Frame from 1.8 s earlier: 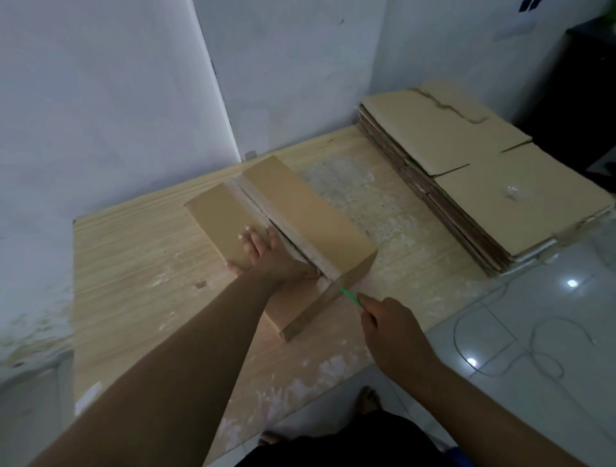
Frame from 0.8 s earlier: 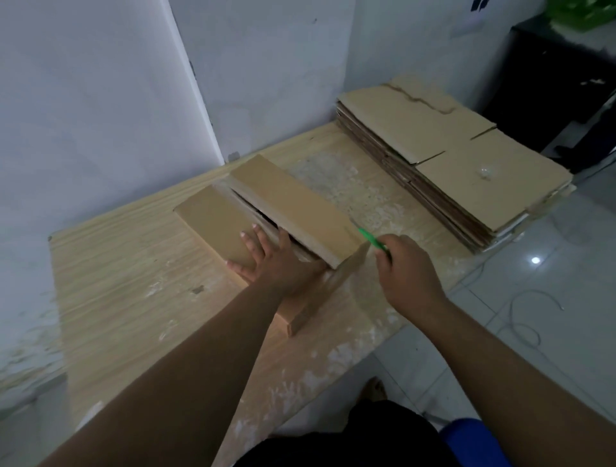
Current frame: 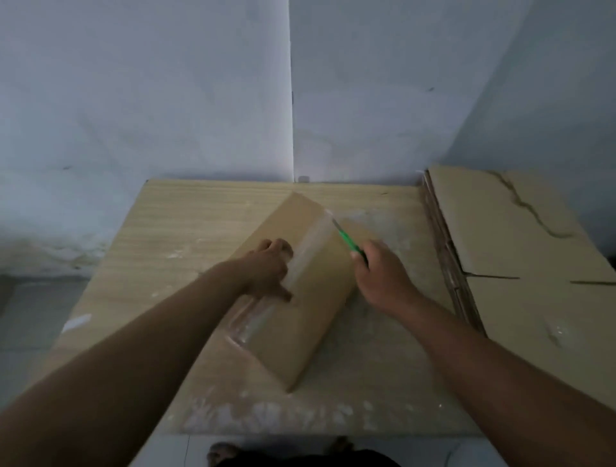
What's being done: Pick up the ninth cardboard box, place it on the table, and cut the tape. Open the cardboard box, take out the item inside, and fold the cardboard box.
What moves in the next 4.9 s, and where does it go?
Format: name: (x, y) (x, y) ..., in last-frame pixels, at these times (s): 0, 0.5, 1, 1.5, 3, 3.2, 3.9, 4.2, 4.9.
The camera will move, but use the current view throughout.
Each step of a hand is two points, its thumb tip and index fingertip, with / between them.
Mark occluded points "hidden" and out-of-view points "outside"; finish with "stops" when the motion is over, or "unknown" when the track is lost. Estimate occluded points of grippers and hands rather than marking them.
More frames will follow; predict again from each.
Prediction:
brown cardboard box marked PILO: (298, 287) (282, 269) (285, 269) (287, 268) (282, 260) (281, 262) (268, 266) (278, 259) (237, 242)
green utility knife: (350, 243) (332, 266) (351, 289) (357, 305) (389, 297) (404, 294) hidden hidden (382, 318)
left hand: (295, 301)/(275, 287) (245, 251)/(255, 235) (303, 333)/(313, 269) (302, 326)/(318, 265) (319, 273)/(270, 229) (320, 274)/(271, 230) (313, 290)/(276, 220) (286, 293)/(281, 223) (216, 227)/(241, 238)
right hand: (354, 251)/(358, 260) (339, 276)/(340, 273) (358, 290)/(350, 307) (362, 301)/(376, 317) (391, 301)/(392, 311) (407, 299)/(409, 305) (334, 280)/(338, 249) (349, 267)/(358, 275) (218, 245)/(232, 232)

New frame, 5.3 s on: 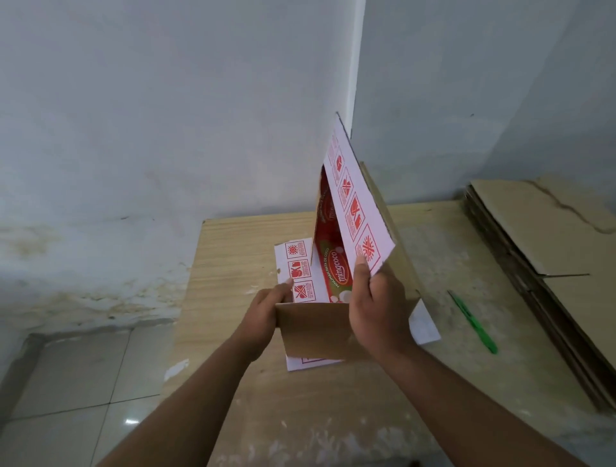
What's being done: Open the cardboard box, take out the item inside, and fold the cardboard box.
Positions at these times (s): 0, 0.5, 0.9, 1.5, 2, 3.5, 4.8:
brown cardboard box marked PILO: (351, 270) (350, 266) (349, 262) (371, 269) (391, 257) (375, 266) (361, 316)
left hand: (292, 279)/(301, 309) (336, 232)/(336, 231) (326, 186)/(332, 192) (363, 168)/(358, 198) (369, 165)/(363, 186) (378, 175)/(374, 193) (353, 327)/(327, 298)
right hand: (355, 263)/(354, 253) (352, 275)/(352, 270) (349, 264)/(345, 264) (443, 260)/(432, 274) (475, 240)/(447, 232) (444, 274)/(445, 280) (381, 307)/(390, 288)

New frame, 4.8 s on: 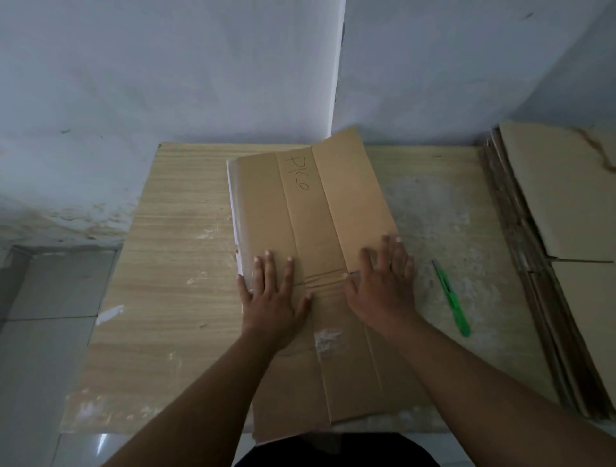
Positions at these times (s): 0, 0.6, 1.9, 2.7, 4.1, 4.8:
brown cardboard box marked PILO: (322, 279) (325, 277) (320, 278) (320, 267) (323, 290) (374, 265)
left hand: (311, 290)/(287, 255) (301, 307)/(243, 285) (309, 294)/(282, 262) (283, 215)/(257, 189) (262, 251)/(235, 229) (284, 225)/(276, 213)
right hand: (346, 273)/(363, 250) (358, 300)/(371, 269) (332, 261)/(336, 232) (308, 176)/(317, 157) (359, 255)/(394, 242) (474, 210)/(470, 215)

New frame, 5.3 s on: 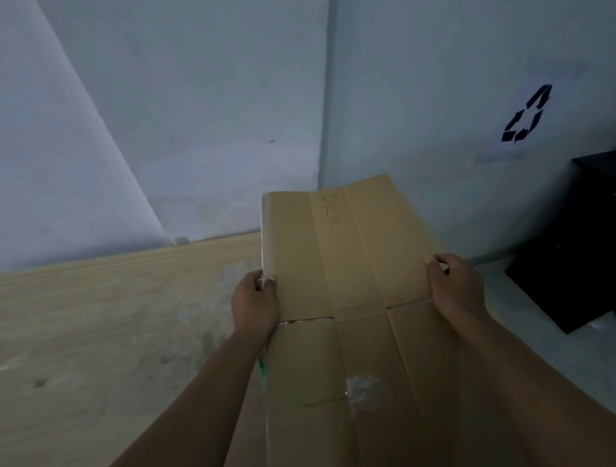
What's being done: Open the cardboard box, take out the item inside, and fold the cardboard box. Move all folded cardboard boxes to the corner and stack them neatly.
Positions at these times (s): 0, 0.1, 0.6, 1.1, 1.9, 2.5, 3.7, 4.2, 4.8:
brown cardboard box marked PILO: (359, 313) (390, 309) (401, 297) (399, 293) (400, 294) (396, 297) (396, 294) (426, 294) (396, 288)
stack of flattened cardboard boxes: (389, 312) (389, 312) (389, 312) (389, 312) (389, 312) (389, 312) (389, 311) (415, 312) (388, 302)
left hand: (268, 274)/(262, 270) (300, 270)/(292, 264) (345, 291)/(314, 290) (344, 283)/(313, 278) (343, 298)/(326, 310) (344, 295)/(328, 307) (349, 278)/(327, 300) (367, 269)/(368, 283) (332, 269)/(332, 283)
right hand: (431, 256)/(433, 258) (459, 258)/(460, 257) (450, 285)/(459, 283) (449, 278)/(455, 275) (461, 279)/(457, 270) (466, 282)/(456, 289) (445, 271)/(451, 267) (474, 284)/(468, 282) (435, 264)/(431, 274)

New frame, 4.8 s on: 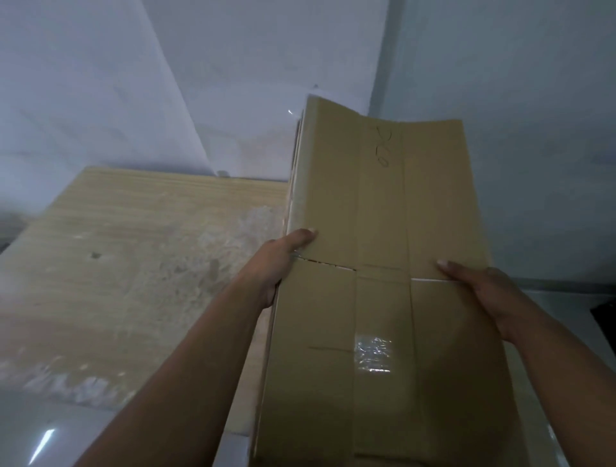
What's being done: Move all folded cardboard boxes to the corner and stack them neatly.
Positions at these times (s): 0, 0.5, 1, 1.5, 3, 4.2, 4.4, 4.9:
brown cardboard box marked PILO: (383, 274) (289, 277) (64, 310) outside outside (32, 310) (34, 310) (20, 311)
stack of flattened cardboard boxes: (378, 287) (292, 297) (63, 328) outside outside (29, 313) (31, 313) (17, 315)
left hand: (316, 234)/(319, 249) (189, 261)/(211, 274) outside outside outside outside outside (0, 337)/outside
right hand: (438, 264)/(437, 274) (343, 240)/(349, 240) (90, 255)/(134, 250) outside outside (41, 289)/(59, 287) (42, 290)/(70, 286) (44, 309)/(62, 306)

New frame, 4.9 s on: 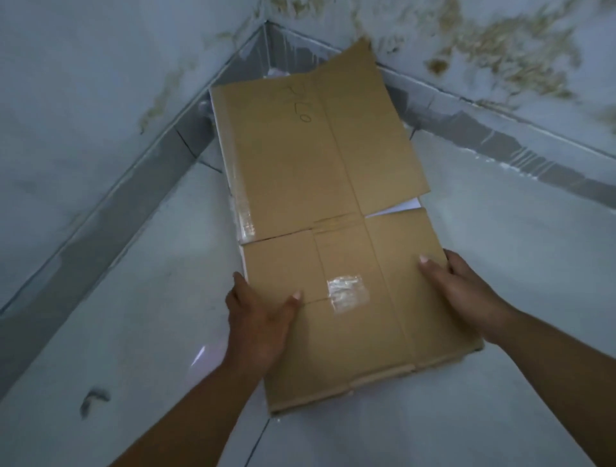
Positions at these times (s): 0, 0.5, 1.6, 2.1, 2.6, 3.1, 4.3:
brown cardboard box marked PILO: (337, 226) (285, 242) (235, 207) (236, 204) (236, 203) (231, 206) (227, 205)
stack of flattened cardboard boxes: (337, 238) (286, 255) (255, 242) (245, 233) (240, 228) (233, 222) (227, 220)
left hand: (297, 287)/(238, 271) (205, 282)/(167, 260) (247, 401)/(240, 321) (273, 355)/(254, 288) (180, 331)/(192, 344) (155, 321)/(187, 316) (155, 293)/(168, 287)
right hand: (422, 253)/(426, 248) (340, 334)/(368, 314) (346, 300)/(342, 305) (302, 327)/(293, 320) (290, 311)/(288, 307) (259, 290)/(265, 288) (213, 351)/(204, 366)

